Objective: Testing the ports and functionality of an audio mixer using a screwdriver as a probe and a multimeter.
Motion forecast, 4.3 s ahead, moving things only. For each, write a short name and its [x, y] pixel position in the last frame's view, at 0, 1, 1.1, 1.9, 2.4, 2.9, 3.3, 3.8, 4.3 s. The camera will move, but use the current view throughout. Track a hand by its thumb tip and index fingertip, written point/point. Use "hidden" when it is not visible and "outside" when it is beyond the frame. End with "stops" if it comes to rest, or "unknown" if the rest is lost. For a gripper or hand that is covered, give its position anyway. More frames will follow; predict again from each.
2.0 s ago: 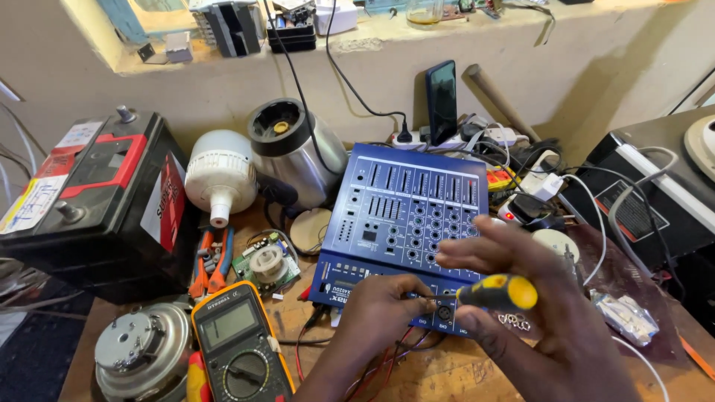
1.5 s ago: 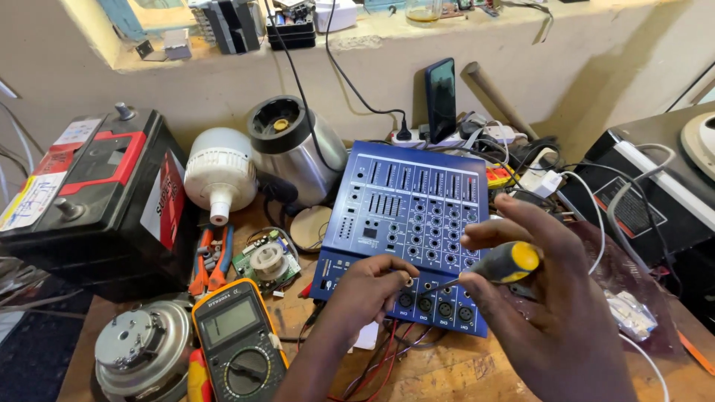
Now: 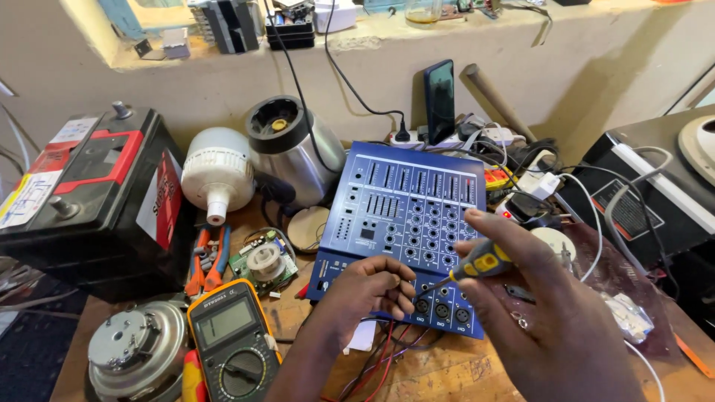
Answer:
left hand: [396, 279]/[413, 281] [386, 281]/[400, 266] [384, 282]/[399, 268] [397, 261]/[402, 264] [399, 266]/[408, 272] [399, 267]/[405, 267] [405, 278]/[410, 274] [408, 281]/[409, 277] [408, 284]/[410, 281]
right hand: [466, 288]/[472, 218] [451, 271]/[500, 233] [453, 272]/[502, 221] [473, 286]/[480, 225] [454, 287]/[494, 249] [468, 300]/[478, 236] [480, 290]/[499, 232] [459, 296]/[478, 246] [441, 272]/[473, 232]

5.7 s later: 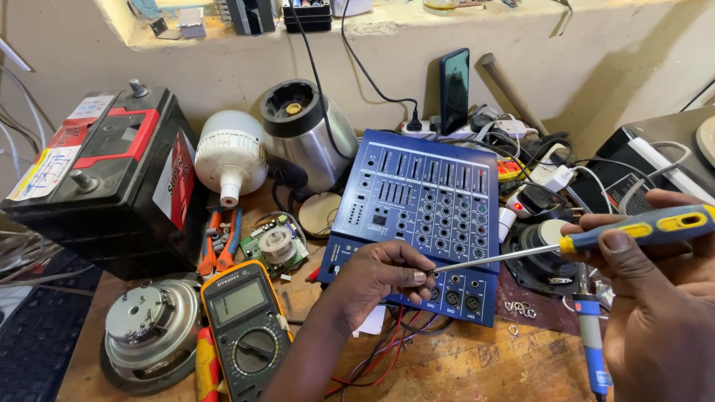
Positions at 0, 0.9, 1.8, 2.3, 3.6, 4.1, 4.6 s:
yellow and grey screwdriver: [581, 242] [552, 223] [506, 260] [494, 263] [483, 270] [475, 276] [477, 289]
small dark screw: [430, 271] [442, 290] hidden hidden hidden hidden hidden
left hand: [426, 277]/[431, 269] [436, 298]/[442, 285] [411, 280]/[430, 283] [412, 280]/[430, 281] [460, 306]/[435, 318] [450, 312]/[439, 317] [448, 314]/[435, 322]
right hand: [616, 230]/[651, 202] [498, 254]/[480, 250] [469, 283]/[464, 277] [459, 290]/[454, 277] [457, 294]/[442, 284] [452, 295]/[437, 289] [448, 302]/[438, 292]

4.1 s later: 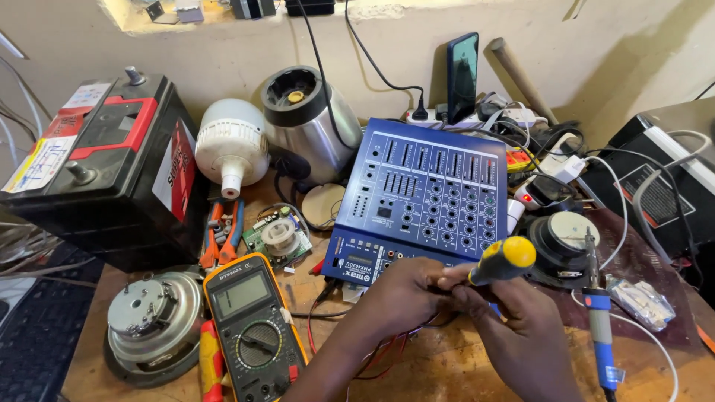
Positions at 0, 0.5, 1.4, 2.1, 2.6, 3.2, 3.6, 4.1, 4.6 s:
yellow and grey screwdriver: [486, 269] [488, 282] [481, 275] [483, 276] [489, 272] [488, 288] [483, 283] [475, 292] [507, 281]
left hand: [459, 305]/[448, 310] [457, 307]/[444, 315] [466, 297]/[441, 310] [451, 305]/[437, 312] [451, 303]/[449, 309] [455, 304]/[444, 308] [461, 307]/[444, 307] [457, 311]/[443, 309] [455, 285]/[454, 296]
right hand: [462, 289]/[447, 283] [458, 295]/[447, 285] [451, 294]/[453, 282] [456, 291]/[447, 282] [461, 292]/[448, 281] [453, 299]/[453, 294] [467, 308]/[465, 260] [455, 305]/[461, 289] [494, 290]/[489, 278]

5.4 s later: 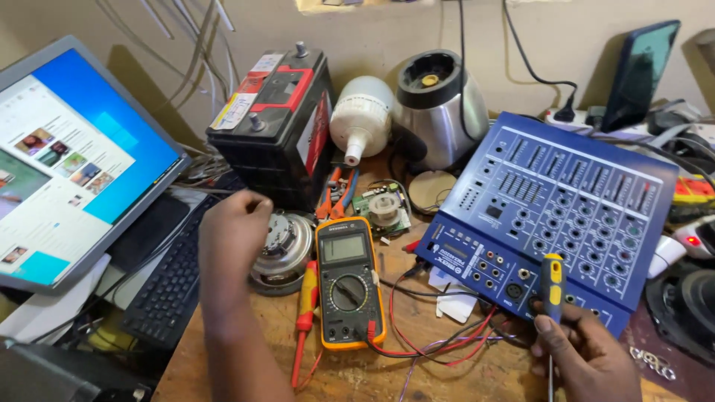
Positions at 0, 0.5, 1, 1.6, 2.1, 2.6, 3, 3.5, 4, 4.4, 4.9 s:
yellow and grey screwdriver: [552, 304] [546, 304] [543, 306] [539, 309] [538, 308] [536, 309] [536, 309] [534, 311] [532, 315] [564, 309] [571, 310]
left hand: [266, 205]/[275, 214] [248, 242]/[264, 240] [275, 240]/[273, 247] [270, 222]/[278, 221] [270, 224]/[288, 228] [286, 234]/[295, 234] [280, 230]/[287, 233] [293, 234]/[295, 233] [293, 227]/[285, 228] stops
right hand: [543, 320]/[537, 309] [535, 324]/[538, 310] [534, 326]/[536, 313] [531, 329]/[534, 321] [529, 328]/[531, 323] [530, 328]/[534, 320] [530, 332]/[534, 320] [528, 332]/[531, 320] [526, 332]/[529, 322] [555, 326]/[550, 317] [564, 323]/[552, 309]

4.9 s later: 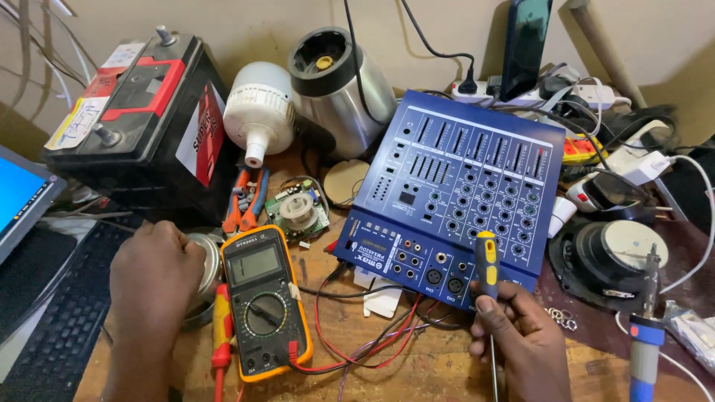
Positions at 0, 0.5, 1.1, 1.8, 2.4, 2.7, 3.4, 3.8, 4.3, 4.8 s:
yellow and grey screwdriver: [488, 285] [486, 282] [486, 280] [486, 281] [516, 281] [537, 263] [602, 223] [589, 219] [588, 219] [518, 222]
left hand: [188, 246]/[179, 252] [157, 239]/[164, 243] [138, 251]/[157, 243] [189, 242]/[205, 222] [423, 230]/[420, 232] [419, 243]/[426, 233] [437, 250]/[439, 244] [441, 260]/[442, 252] [433, 241]/[438, 251] [396, 209]/[406, 228]
right hand: [483, 300]/[473, 286] [481, 296]/[475, 290] [480, 302]/[474, 290] [478, 300]/[475, 295] [515, 296]/[490, 279] [517, 284]/[510, 245] [590, 219]/[584, 199] [575, 220]/[577, 191] [518, 234]/[504, 219] [472, 244]/[462, 223]

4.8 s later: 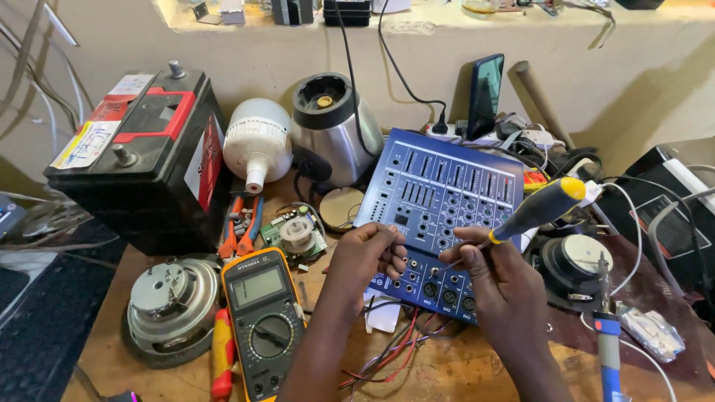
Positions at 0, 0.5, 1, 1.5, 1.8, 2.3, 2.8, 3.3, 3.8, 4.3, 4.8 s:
yellow and grey screwdriver: [505, 230] [489, 233] [482, 245] [490, 252] [477, 245] [483, 242] [483, 248] [485, 249] [484, 253] [499, 248] [508, 249]
left hand: [394, 228]/[403, 244] [398, 235]/[408, 248] [425, 271]/[432, 270] [432, 276]/[441, 278] [438, 277]/[439, 282] [435, 277]/[442, 279] [436, 283]/[441, 277] [434, 284]/[440, 277] [434, 283]/[441, 279] stops
right hand: [468, 251]/[458, 234] [450, 264]/[444, 233] [432, 268]/[439, 256] [439, 268]/[442, 252] [438, 265]/[447, 257] [446, 266]/[448, 255] [446, 262]/[453, 259] [444, 262]/[453, 263] [444, 263]/[455, 263] [485, 269]/[519, 201] [469, 249]/[513, 196]

